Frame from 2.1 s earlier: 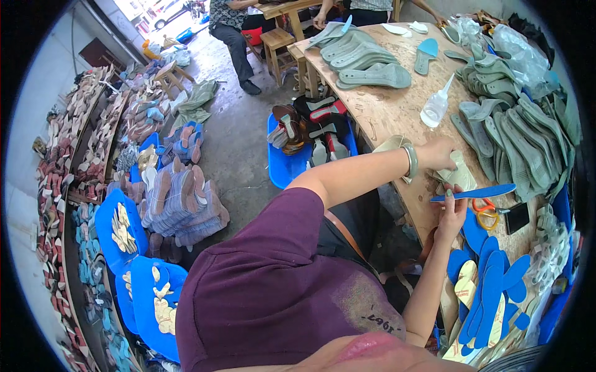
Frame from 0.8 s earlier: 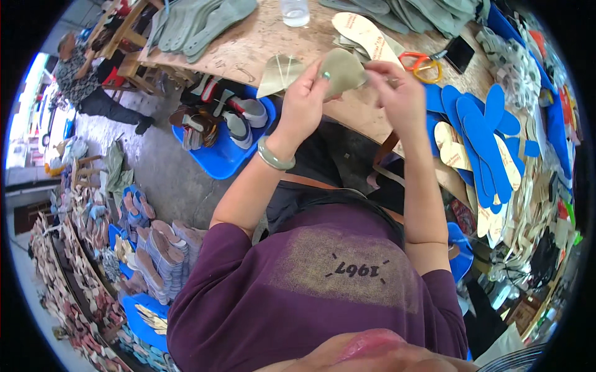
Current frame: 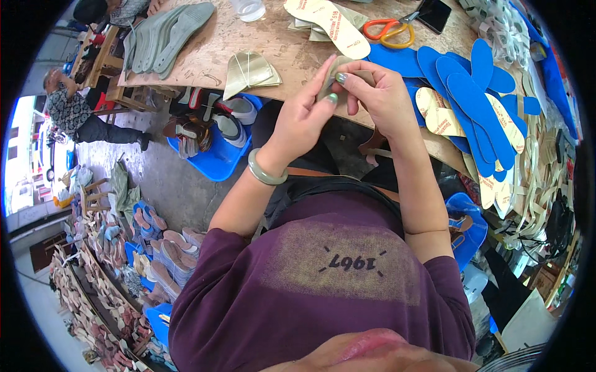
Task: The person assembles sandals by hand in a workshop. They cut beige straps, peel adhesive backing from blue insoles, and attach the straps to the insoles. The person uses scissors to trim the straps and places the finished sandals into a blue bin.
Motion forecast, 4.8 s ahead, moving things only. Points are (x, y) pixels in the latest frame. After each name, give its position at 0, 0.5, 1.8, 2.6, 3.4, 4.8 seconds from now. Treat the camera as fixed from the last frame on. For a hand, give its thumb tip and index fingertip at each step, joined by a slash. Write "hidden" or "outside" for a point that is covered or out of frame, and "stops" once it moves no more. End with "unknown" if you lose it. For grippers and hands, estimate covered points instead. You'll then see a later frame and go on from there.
blue insole with cream printed backing: (329, 23) (329, 23) (316, 15) (305, 81) (308, 82) (326, 84)
brown toe cover piece with beige back: (337, 74) (322, 81) (284, 72) (267, 58) (315, 44) (288, 43)
left hand: (329, 91)/(334, 65) (293, 70)/(312, 66) (247, 65)/(271, 53) (250, 55)/(276, 30) (252, 54)/(277, 28) (294, 63)/(298, 64)
right hand: (343, 78)/(336, 77) (355, 89)/(349, 87) (335, 39)/(349, 16) (333, 139)/(347, 92) (332, 139)/(349, 93) (347, 112)/(363, 77)

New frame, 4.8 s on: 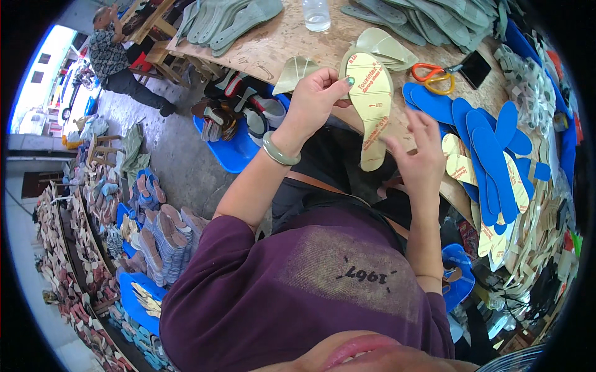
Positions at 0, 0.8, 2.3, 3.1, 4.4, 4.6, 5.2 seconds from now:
blue insole with cream printed backing: (372, 107) (389, 146) (428, 156) (349, 103) (363, 154) stops
brown toe cover piece with beige back: (348, 61) (376, 83) (428, 110) (332, 84) (340, 93) stops
left hand: (348, 81)/(351, 82) (377, 100)/(381, 99) (331, 138)/(330, 122) (351, 109)/(354, 109) (359, 122)/(365, 120) stops
right hand: (382, 137)/(404, 110) (388, 115)/(395, 98) (467, 134)/(467, 123) (365, 113)/(360, 92) (375, 125)/(371, 113) (374, 125)/(370, 113) (369, 124)/(365, 113)

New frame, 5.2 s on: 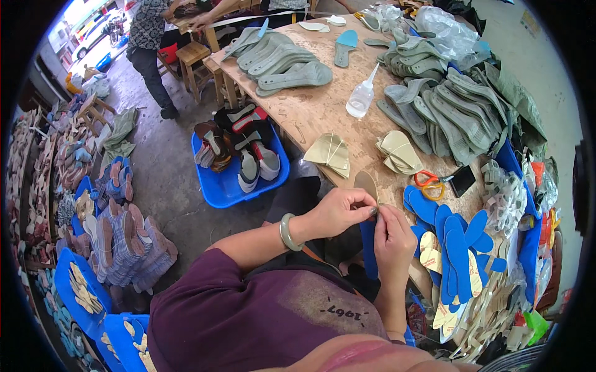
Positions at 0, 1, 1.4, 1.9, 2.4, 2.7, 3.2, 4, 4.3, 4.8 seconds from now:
blue insole with cream printed backing: (369, 237) (378, 231) (379, 230) (380, 228) (382, 223) (384, 216) (379, 214) (374, 219) (381, 213) (377, 220)
brown toe cover piece with beige back: (366, 185) (380, 177) (381, 178) (382, 178) (388, 175) (403, 182) (408, 183) (408, 187) (409, 188) (404, 185)
left hand: (372, 212)/(374, 211) (381, 199)/(383, 199) (382, 198)/(384, 199) (382, 197)/(383, 200) (386, 199)/(386, 193) (392, 198)/(395, 186) (391, 193)/(394, 187) stops
right hand: (382, 215)/(383, 206) (394, 205)/(392, 200) (396, 205)/(392, 200) (393, 206)/(392, 201) (398, 204)/(397, 196) (404, 198)/(400, 193) (401, 198)/(401, 193) stops

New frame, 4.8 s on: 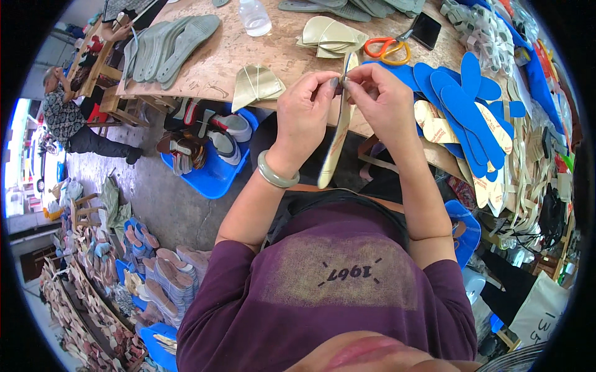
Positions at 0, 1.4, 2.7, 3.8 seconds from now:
blue insole with cream printed backing: (341, 123) (388, 94) (350, 103) (287, 113)
brown toe cover piece with beige back: (346, 67) (395, 46) (363, 72) (262, 64)
second brown toe cover piece with beige back: hidden (268, 50) (326, 33) (322, 31)
left hand: (333, 84)/(335, 78) (235, 64)/(251, 50) (319, 88)/(334, 83) (262, 81)/(287, 73)
right hand: (348, 86)/(352, 79) (426, 74)/(430, 64) (381, 96)/(372, 87) (347, 45)/(345, 32)

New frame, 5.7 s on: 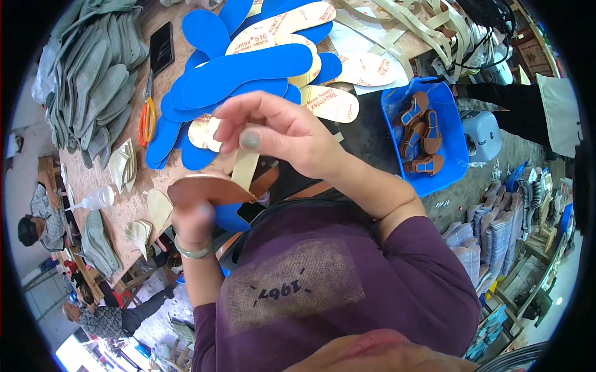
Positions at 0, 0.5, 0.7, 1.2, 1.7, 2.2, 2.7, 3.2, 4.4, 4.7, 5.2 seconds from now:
blue insole with cream printed backing: (226, 216) (215, 221) (203, 222) (196, 213) (188, 212) (179, 215) (179, 215) (175, 223) (164, 229) (163, 233) (173, 234)
brown toe cover piece with beige back: (207, 190) (194, 200) (177, 200) (157, 188) (154, 187) (141, 205) (143, 208) (146, 222) (128, 222) (124, 227) (130, 213)
long brown edging strip with beige back: (247, 169) (241, 189) (232, 186) (202, 189) (180, 196) (172, 208) (178, 208) (172, 221) (157, 222) (153, 227) (168, 230)
left hand: (207, 212)/(221, 178) (192, 213)/(214, 195) (178, 214)/(197, 182) (162, 200)/(167, 179) (167, 197)/(161, 181) (152, 209)/(149, 193) (155, 213)/(148, 198) (157, 227)/(146, 209) (137, 227)/(140, 200) (133, 235)/(139, 210) (139, 224)/(143, 203)
right hand: (244, 136)/(217, 116) (264, 192)/(244, 180) (244, 189)/(227, 182) (192, 186)/(186, 185) (169, 179)/(168, 177) (169, 189)/(162, 181) (173, 190)/(171, 186) (167, 206)/(168, 205) (165, 204)/(162, 198) (170, 217)/(168, 210) (161, 217)/(177, 211)

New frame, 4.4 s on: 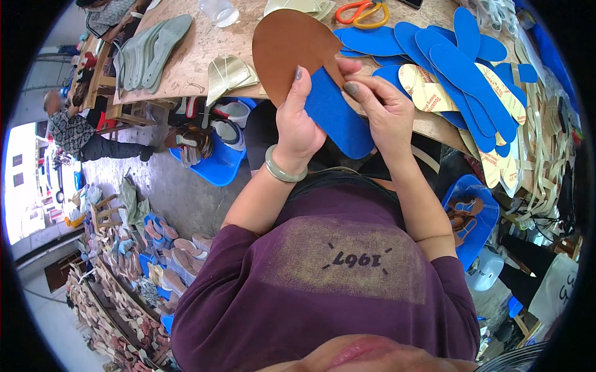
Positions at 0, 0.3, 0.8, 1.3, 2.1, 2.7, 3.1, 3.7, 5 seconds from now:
blue insole with cream printed backing: (326, 102) (318, 103) (315, 114) (296, 87) (268, 104) (305, 100) (317, 97) (327, 115) (277, 97)
brown toe cover piece with beige back: (291, 51) (277, 49) (293, 47) (278, 38) (191, 57) (219, 109) (261, 147) (313, 161) (324, 138)
long brown edging strip with beige back: (345, 91) (327, 87) (334, 107) (328, 88) (305, 103) (320, 105) (338, 75) (332, 58) (270, 72)
left hand: (299, 66)/(334, 53) (281, 67)/(317, 57) (294, 66)/(317, 57) (307, 77)/(312, 68) (235, 67)/(248, 44) (309, 100)/(305, 77) (328, 103)/(334, 83) (332, 81)/(346, 83) (287, 76)/(305, 75)
right hand: (350, 86)/(346, 77) (337, 99)/(331, 91) (325, 88)/(338, 101) (324, 60)/(316, 49) (321, 109)/(320, 99) (330, 93)/(333, 85) (355, 51)/(340, 35) (360, 60)/(359, 43) (330, 95)/(323, 84)

